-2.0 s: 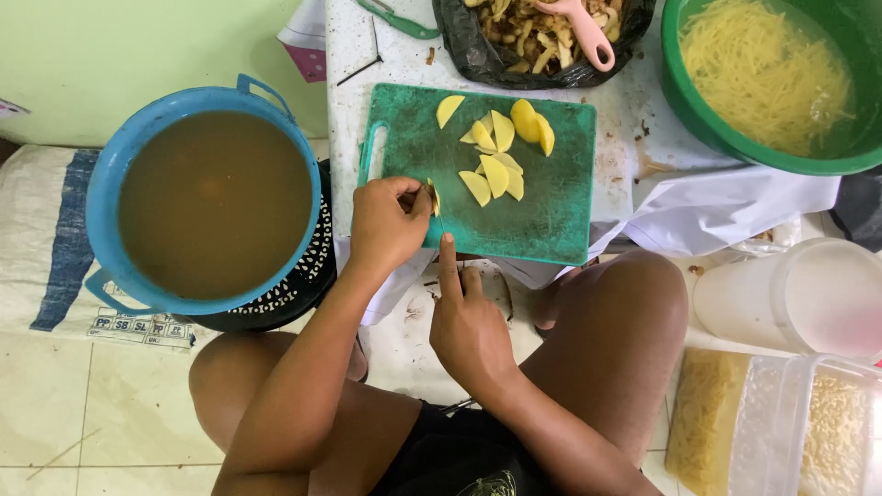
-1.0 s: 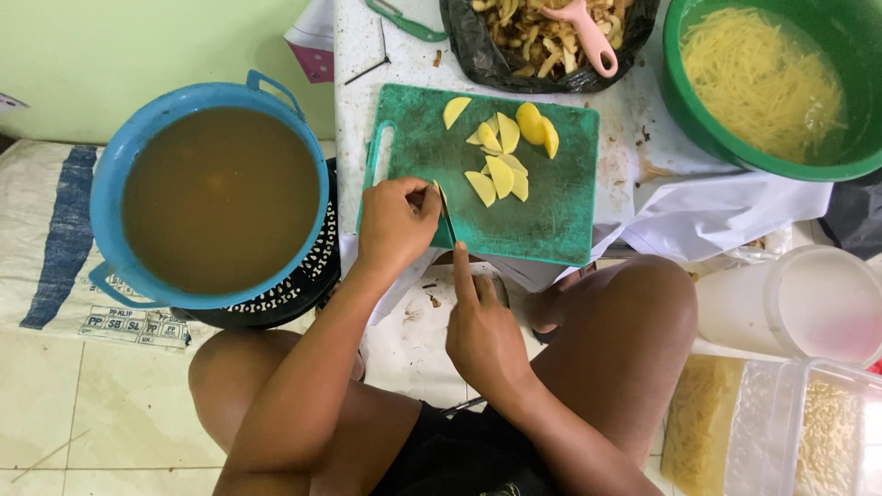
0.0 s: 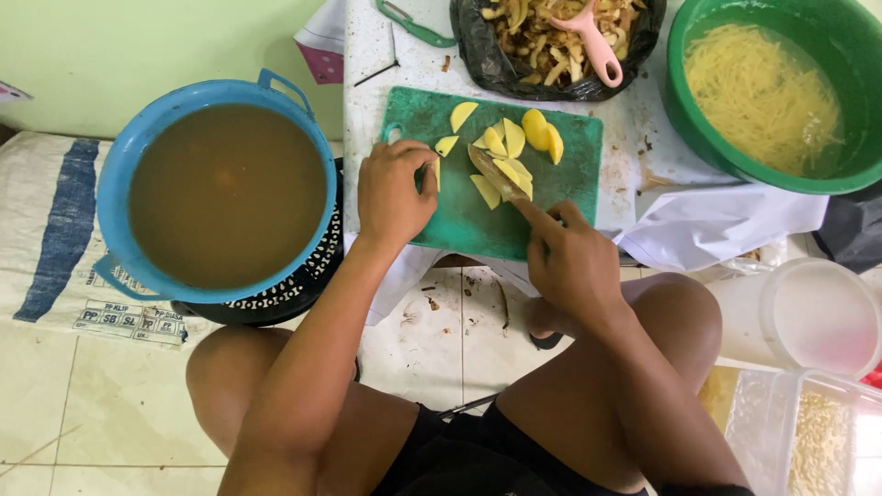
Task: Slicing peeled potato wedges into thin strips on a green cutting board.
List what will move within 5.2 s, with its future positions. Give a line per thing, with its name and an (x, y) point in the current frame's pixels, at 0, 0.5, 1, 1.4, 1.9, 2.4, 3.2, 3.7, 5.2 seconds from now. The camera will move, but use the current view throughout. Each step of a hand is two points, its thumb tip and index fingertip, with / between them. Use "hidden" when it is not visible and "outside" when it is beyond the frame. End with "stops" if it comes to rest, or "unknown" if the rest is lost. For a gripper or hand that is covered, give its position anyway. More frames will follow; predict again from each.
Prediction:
black-handled knife: (513, 193) (548, 185) (553, 195) (564, 193) (560, 192) (491, 228) (480, 231) (471, 240) (473, 237)
small potato wedge: (436, 172) hidden hidden hidden hidden (433, 197) (446, 212) stops
left hand: (429, 169)/(436, 161) (439, 152)/(442, 151) (430, 161)/(438, 146) (472, 150)/(486, 134) (466, 159)/(465, 149) (432, 208)/(431, 195) (425, 223)/(418, 210) (432, 226)/(426, 213) (439, 217)/(442, 212)
right hand: (539, 237)/(520, 208) (568, 227)/(553, 188) (565, 227)/(553, 187) (571, 225)/(562, 181) (570, 224)/(560, 181) (509, 263)/(497, 223) (503, 268)/(484, 228) (495, 274)/(468, 240) (487, 288)/(474, 239)

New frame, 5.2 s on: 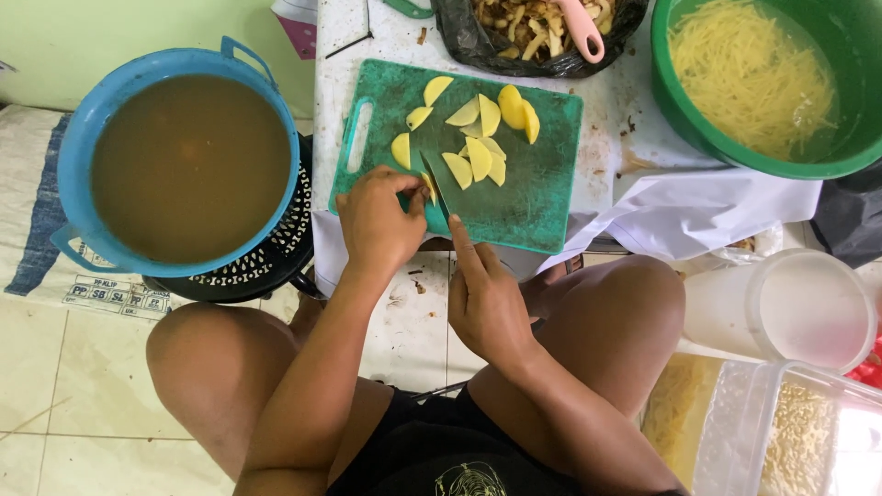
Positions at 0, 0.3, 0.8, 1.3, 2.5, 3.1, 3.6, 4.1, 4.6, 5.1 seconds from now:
black-handled knife: (449, 216) (446, 216) (441, 212) (446, 230) (483, 214) (494, 204) (540, 159) (605, 123) (590, 131) (533, 202)
thick potato wedge: (511, 106) (511, 106) (511, 106) (511, 106) (511, 106) (511, 106) (511, 106) (516, 106) (511, 99) (395, 176)
long potato wedge: (531, 121) (531, 121) (531, 121) (531, 121) (531, 121) (531, 121) (531, 121) (532, 118) (547, 111) (547, 111)
left hand: (418, 196)/(422, 191) (419, 196)/(423, 191) (417, 196)/(421, 191) (422, 190)/(420, 188) (445, 158)/(445, 151) (399, 126)/(414, 122) (424, 121)/(432, 105) (491, 109)/(515, 100) (489, 99)/(505, 90) (386, 171)/(401, 167)
right hand: (464, 269)/(451, 218) (460, 271)/(448, 219) (455, 270)/(441, 216) (462, 290)/(449, 233) (503, 247)/(479, 222) (529, 221)/(501, 204) (566, 194)/(549, 162) (618, 167)/(620, 124) (606, 169)/(603, 128) (557, 206)/(542, 194)

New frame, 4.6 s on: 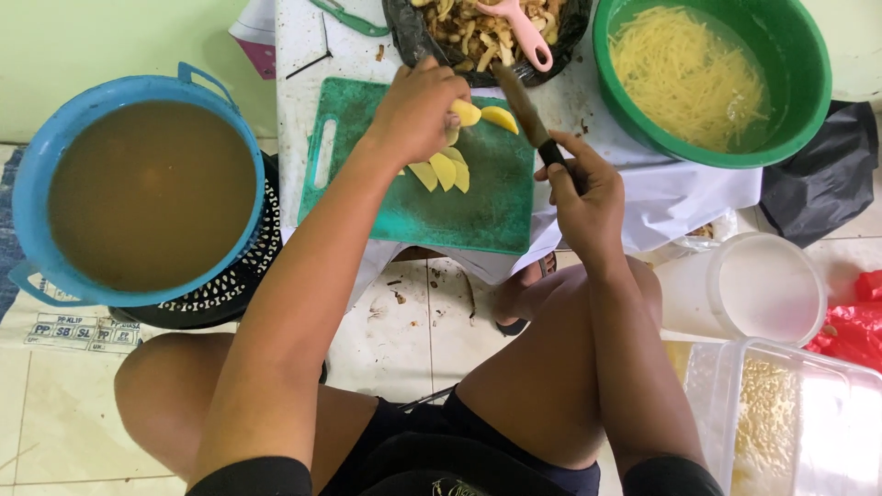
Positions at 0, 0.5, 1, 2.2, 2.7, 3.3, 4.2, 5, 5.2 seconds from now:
black-handled knife: (539, 139) (491, 211) (470, 159) (457, 180) (427, 214) (412, 226) (413, 221) stops
thick potato wedge: (464, 113) (352, 196) (359, 219) (383, 207) (395, 194) (393, 188) (403, 191) stops
pile of potato slices: (442, 164) (442, 164) (429, 135) (436, 127) stops
left hand: (444, 114)/(459, 105) (345, 191)/(359, 186) (351, 210)/(371, 213) (376, 186)/(392, 200) (378, 180)/(374, 161) (387, 192)/(391, 187) (390, 190)/(389, 201) stops
right hand: (557, 174)/(551, 135) (514, 213)/(499, 202) (487, 162)/(473, 152) (468, 205)/(469, 181) (438, 265)/(432, 216) (420, 280)/(418, 224) (425, 292)/(418, 224) stops

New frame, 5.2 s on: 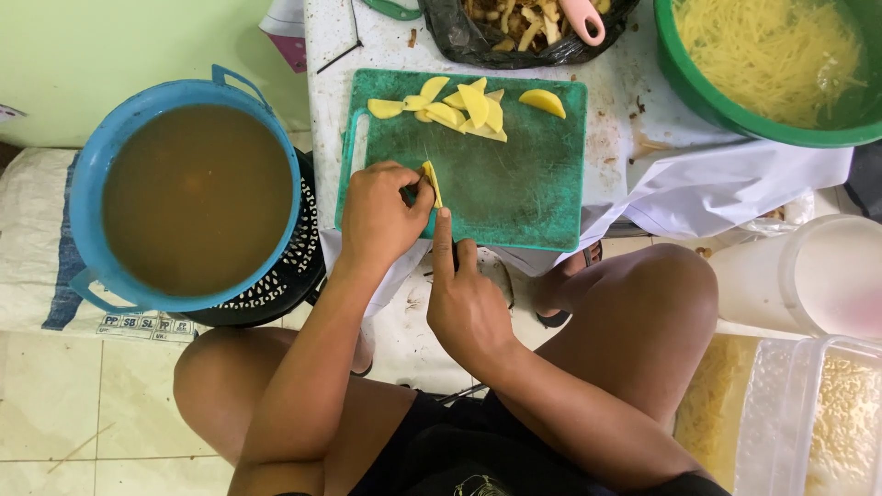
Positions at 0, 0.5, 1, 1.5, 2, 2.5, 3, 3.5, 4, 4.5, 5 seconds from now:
black-handled knife: (442, 209) (443, 214) (443, 216) (444, 220) (468, 203) (482, 205) (530, 190) (524, 200) (547, 199) (529, 225) (522, 224)
thin potato slice: hidden hidden hidden hidden (459, 174) (469, 177) (519, 145) (499, 172) (530, 161) (507, 175) (497, 178)
right hand: (457, 284)/(448, 213) (456, 288)/(449, 216) (448, 286)/(447, 219) (454, 287)/(449, 223) (473, 263)/(469, 200) (490, 257)/(484, 195) (535, 228)/(533, 176) (539, 219)/(518, 183) (550, 216)/(542, 178) (517, 228)/(510, 199) (512, 230)/(499, 202)

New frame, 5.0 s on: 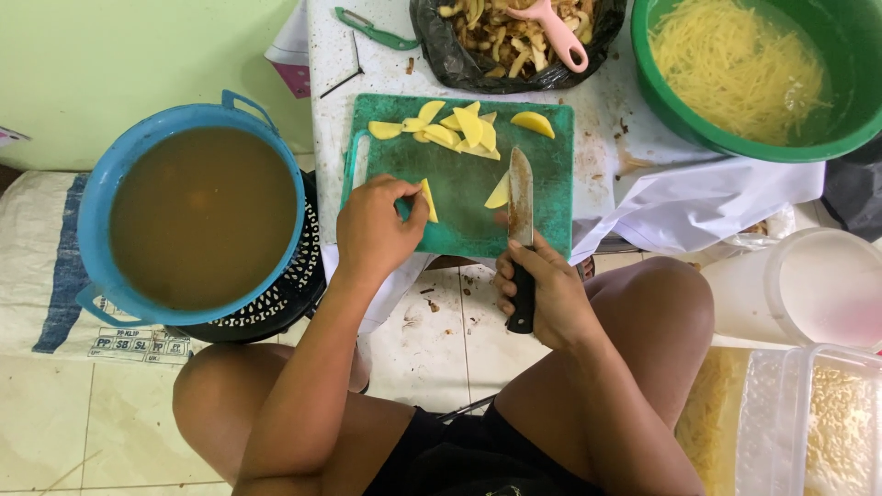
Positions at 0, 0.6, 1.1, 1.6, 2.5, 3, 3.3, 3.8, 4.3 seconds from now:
black-handled knife: (521, 237) (512, 250) (525, 240) (502, 225) (440, 235) (439, 234) (439, 231) (437, 229) (433, 218)
thick potato wedge: (429, 200) (428, 204) (428, 204) (428, 204) (418, 202) (417, 202) (415, 203) (414, 203) (406, 199)
thin potato slice: (498, 193) (483, 210) (486, 202) stops
left hand: (415, 199)/(416, 196) (477, 210)/(476, 214) (467, 225)/(462, 217) (423, 184)/(432, 175) (419, 199)/(420, 198) stops
right hand: (512, 243)/(499, 216) (498, 261)/(484, 243) (524, 270)/(511, 247) (507, 275)/(506, 223) (448, 295)/(439, 235) (449, 297)/(441, 238) (447, 298)/(440, 235) (448, 296)/(440, 232) (441, 282)/(436, 221)

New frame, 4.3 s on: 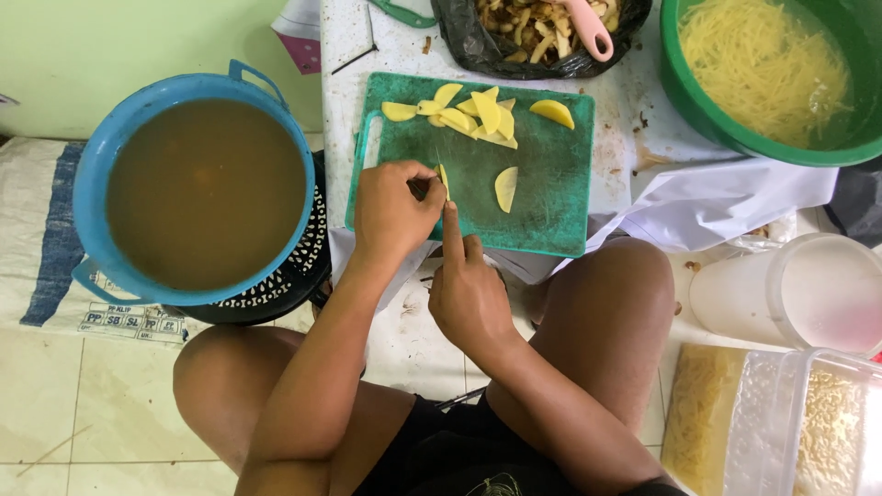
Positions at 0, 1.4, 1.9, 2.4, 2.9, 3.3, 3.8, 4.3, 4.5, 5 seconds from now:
black-handled knife: (449, 204) (513, 215) (495, 230) (484, 217) (452, 223) (451, 221) (451, 216) (451, 210) (456, 228) (461, 236)
thick potato wedge: (441, 180) (459, 191) (459, 191) (459, 191) (453, 190) stops
left hand: (431, 184)/(433, 181) (479, 190)/(482, 181) (502, 197)/(491, 184) (429, 180)/(430, 178) (430, 183)/(434, 185) stops
right hand: (453, 270)/(452, 207) (523, 263)/(509, 218) (503, 279)/(485, 236) (484, 272)/(485, 213) (458, 285)/(453, 225) (456, 288)/(453, 224) (455, 282)/(454, 218) (457, 274)/(457, 212) (463, 294)/(460, 233) (473, 298)/(465, 238)

